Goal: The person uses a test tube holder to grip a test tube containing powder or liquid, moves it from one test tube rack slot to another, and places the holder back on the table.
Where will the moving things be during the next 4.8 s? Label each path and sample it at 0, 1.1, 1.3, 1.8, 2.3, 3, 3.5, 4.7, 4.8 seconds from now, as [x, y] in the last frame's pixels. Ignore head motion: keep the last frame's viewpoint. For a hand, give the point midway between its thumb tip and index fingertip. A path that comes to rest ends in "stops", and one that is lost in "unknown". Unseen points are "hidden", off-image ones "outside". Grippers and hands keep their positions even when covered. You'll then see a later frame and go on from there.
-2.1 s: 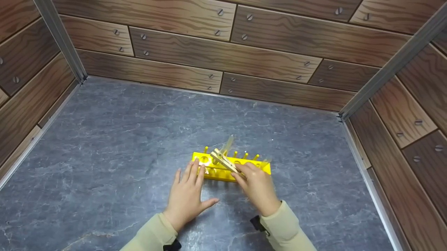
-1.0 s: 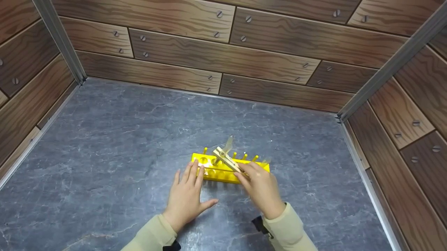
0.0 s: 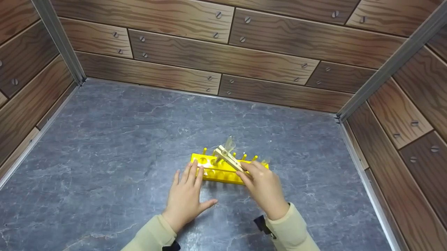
wooden test tube holder: [230, 158] [235, 158] [236, 159] [239, 159] [240, 160] [239, 160] [237, 161] [235, 163] [235, 164]
glass test tube with dark powder: [223, 154] [228, 154] [229, 154] [233, 155] [233, 155] [232, 156] [231, 157] stops
right hand: [244, 171] [248, 172] [249, 173] [252, 173] [253, 174] [252, 174] [251, 174] stops

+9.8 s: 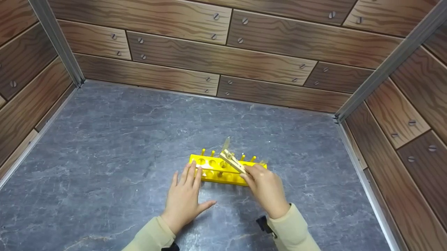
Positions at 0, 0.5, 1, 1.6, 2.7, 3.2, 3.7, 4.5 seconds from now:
wooden test tube holder: [234, 162] [234, 161] [236, 161] [236, 160] [238, 157] [239, 157] [240, 158] [244, 157]
right hand: [248, 174] [248, 174] [249, 173] [249, 173] [252, 171] [252, 169] [254, 169] [257, 170]

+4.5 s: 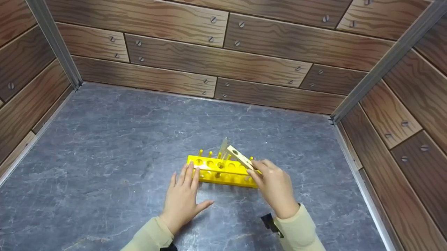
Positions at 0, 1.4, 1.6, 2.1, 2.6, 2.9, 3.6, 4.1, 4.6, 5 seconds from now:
wooden test tube holder: [241, 158] [250, 160] [251, 160] [256, 161] [260, 161] [262, 161] [266, 161] [269, 161] [271, 162] [273, 162]
right hand: [254, 170] [262, 171] [263, 171] [268, 172] [271, 173] [272, 173] [276, 173] [279, 174] [281, 174] [284, 175]

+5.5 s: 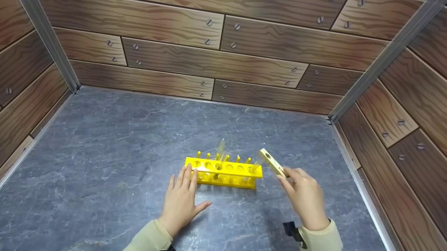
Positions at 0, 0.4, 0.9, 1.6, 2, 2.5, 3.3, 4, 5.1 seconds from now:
wooden test tube holder: [273, 162] [276, 163] [278, 165] [281, 170] [282, 174] [281, 179] [280, 181] [279, 185] [277, 188]
right hand: [283, 174] [286, 175] [288, 177] [291, 182] [292, 186] [290, 189] [288, 191] [289, 194] [286, 197]

